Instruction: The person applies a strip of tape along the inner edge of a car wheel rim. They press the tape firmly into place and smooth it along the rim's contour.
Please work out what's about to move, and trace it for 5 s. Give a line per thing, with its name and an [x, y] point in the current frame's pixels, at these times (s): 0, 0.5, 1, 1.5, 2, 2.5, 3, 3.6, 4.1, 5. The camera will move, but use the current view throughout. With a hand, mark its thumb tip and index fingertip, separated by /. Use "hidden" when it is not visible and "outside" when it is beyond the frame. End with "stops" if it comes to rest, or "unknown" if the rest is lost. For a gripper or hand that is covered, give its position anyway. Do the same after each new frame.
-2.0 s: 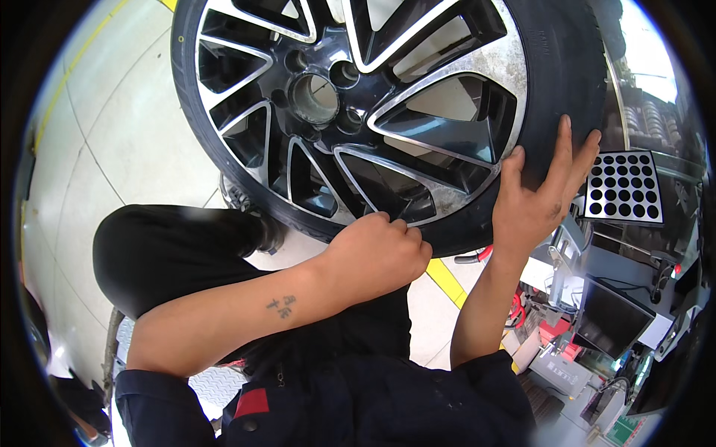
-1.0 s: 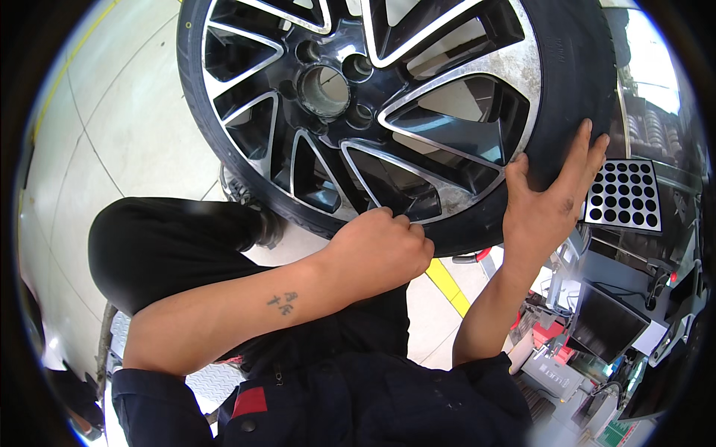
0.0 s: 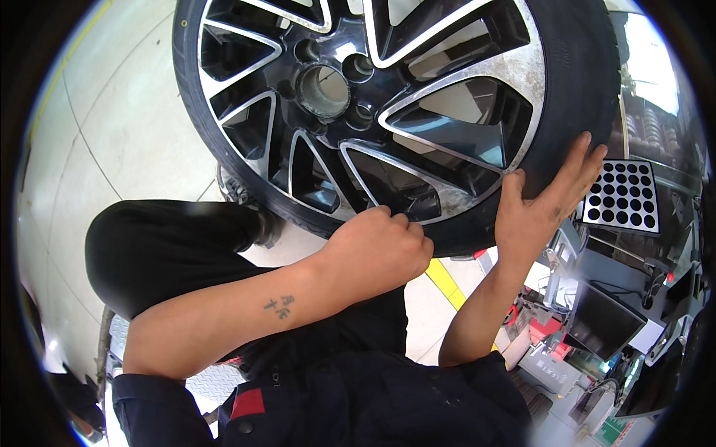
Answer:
left hand: [398, 254]/[399, 246] [398, 256]/[399, 248] [392, 255]/[395, 246] [390, 254]/[393, 247] [388, 250]/[391, 242] [393, 249]/[389, 245] [387, 252]/[391, 244] [383, 252]/[388, 244] stops
right hand: [524, 172]/[584, 133] [519, 177]/[580, 138] [517, 183]/[559, 154] [484, 194]/[534, 178] [527, 137]/[562, 89] [533, 148]/[562, 107] [528, 140]/[546, 112] [515, 156]/[532, 138] [522, 160]/[528, 161] [524, 167]/[527, 161]

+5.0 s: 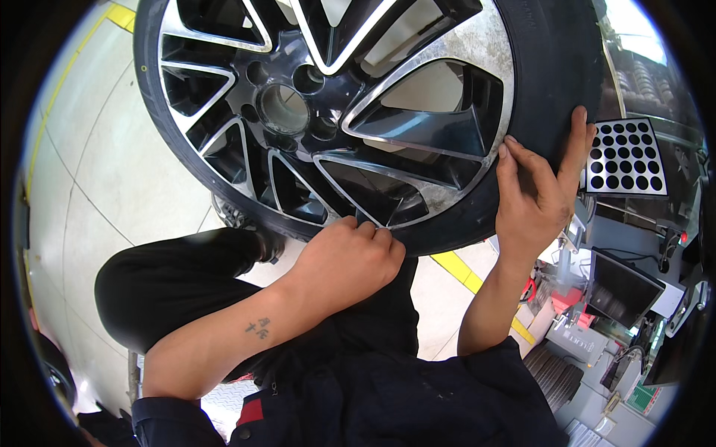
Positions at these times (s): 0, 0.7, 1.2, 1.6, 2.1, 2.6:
left hand: [369, 258]/[376, 248] [447, 190]/[438, 178] [407, 197]/[373, 174] [443, 197]/[408, 200] [432, 204]/[414, 203] [445, 189]/[426, 189]
right hand: [507, 150]/[509, 143] [479, 185]/[558, 166] [459, 199]/[535, 189] [459, 197]/[536, 191] [458, 197]/[536, 194] [457, 199]/[541, 195]

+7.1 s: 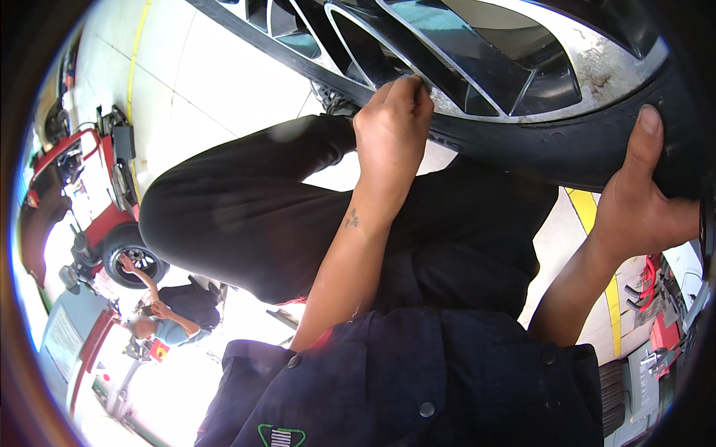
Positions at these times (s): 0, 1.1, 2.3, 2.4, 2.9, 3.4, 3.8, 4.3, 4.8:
dark gray tape strip: hidden hidden [455, 106] [455, 105] [455, 105] [464, 126] [473, 130] [472, 128] [459, 113]
left hand: [425, 92]/[417, 80] [418, 72]/[409, 72] [429, 85]/[427, 76] [434, 86]/[428, 77] [440, 88]/[428, 83] [469, 120]/[445, 127] [473, 117]/[449, 125] [475, 113]/[459, 123] [460, 107]/[447, 112]

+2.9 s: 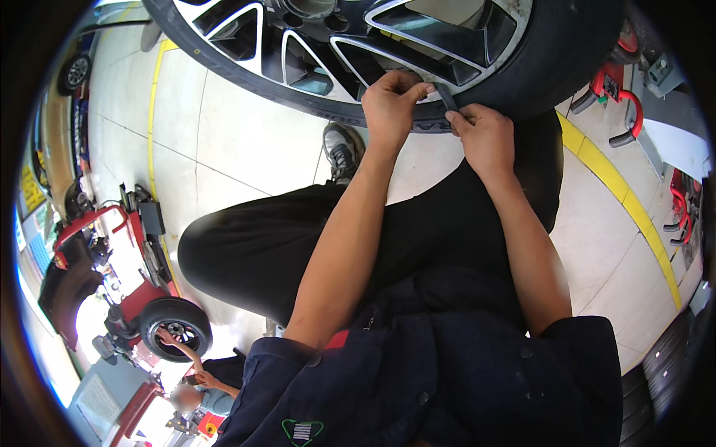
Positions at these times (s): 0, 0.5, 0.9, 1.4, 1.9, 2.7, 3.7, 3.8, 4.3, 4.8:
dark gray tape strip: [446, 97] [461, 112] [468, 113] [467, 112] [453, 105] [452, 113] [452, 113] [453, 114] [453, 113] [445, 109]
left hand: [430, 88]/[419, 88] [461, 104]/[446, 119] [464, 102]/[449, 117] [464, 98]/[456, 113] [451, 99]/[444, 108] [451, 102]/[439, 112] [450, 102]/[439, 113] [452, 103]/[441, 114] [452, 102]/[442, 110] [447, 99]/[434, 105]
right hand: [452, 114]/[458, 119] [460, 116]/[465, 116] [476, 121]/[480, 116] [478, 120]/[485, 123] [462, 120]/[463, 105] [465, 125]/[465, 117] [464, 126]/[465, 116] [466, 127]/[466, 116] [464, 125]/[466, 116] [456, 122]/[461, 117]

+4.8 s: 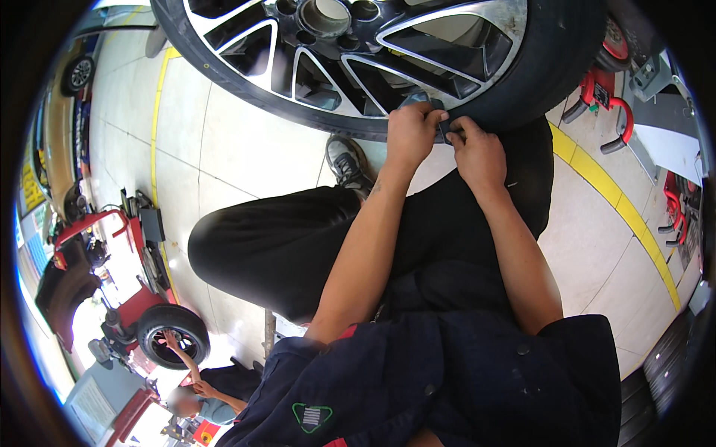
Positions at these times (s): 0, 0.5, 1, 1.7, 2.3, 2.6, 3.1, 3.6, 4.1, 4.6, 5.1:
dark gray tape strip: [443, 123] [447, 125] [451, 124] [450, 117] [451, 118] [458, 107] [462, 109] [461, 107] [458, 105] stops
left hand: [445, 113]/[433, 118] [447, 111]/[434, 123] [452, 110]/[440, 120] [452, 108]/[444, 120] [454, 110]/[442, 122] [460, 104]/[449, 120] [455, 98]/[424, 103] [444, 96]/[426, 99] [427, 93]/[425, 93] [355, 66]/[359, 50] [434, 104]/[419, 103]
right hand: [453, 135]/[458, 130] [455, 132]/[458, 128] [462, 132]/[464, 130] [461, 128]/[463, 128] [461, 128]/[463, 127] [465, 124]/[467, 124] [467, 128]/[471, 127] [465, 128]/[468, 125] [461, 126]/[465, 124] stops

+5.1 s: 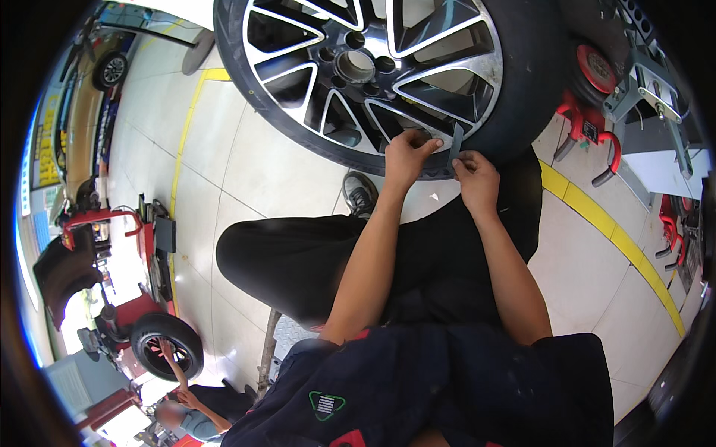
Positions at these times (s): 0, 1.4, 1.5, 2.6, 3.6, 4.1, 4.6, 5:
dark gray tape strip: [456, 144] [449, 141] [449, 141] [445, 142] [446, 138] [440, 137] stops
left hand: [437, 146]/[424, 145] [434, 147]/[433, 143] [435, 147]/[434, 142] [430, 145]/[435, 140] [434, 143]/[433, 140] [427, 142]/[428, 137] [427, 142]/[427, 137] [421, 140]/[422, 136]
right hand: [456, 162]/[458, 158] [451, 146]/[455, 147] [454, 145]/[460, 144] [449, 136]/[456, 138] [450, 134]/[455, 139] [444, 131]/[448, 137] [445, 132]/[449, 138] [439, 129]/[443, 134]

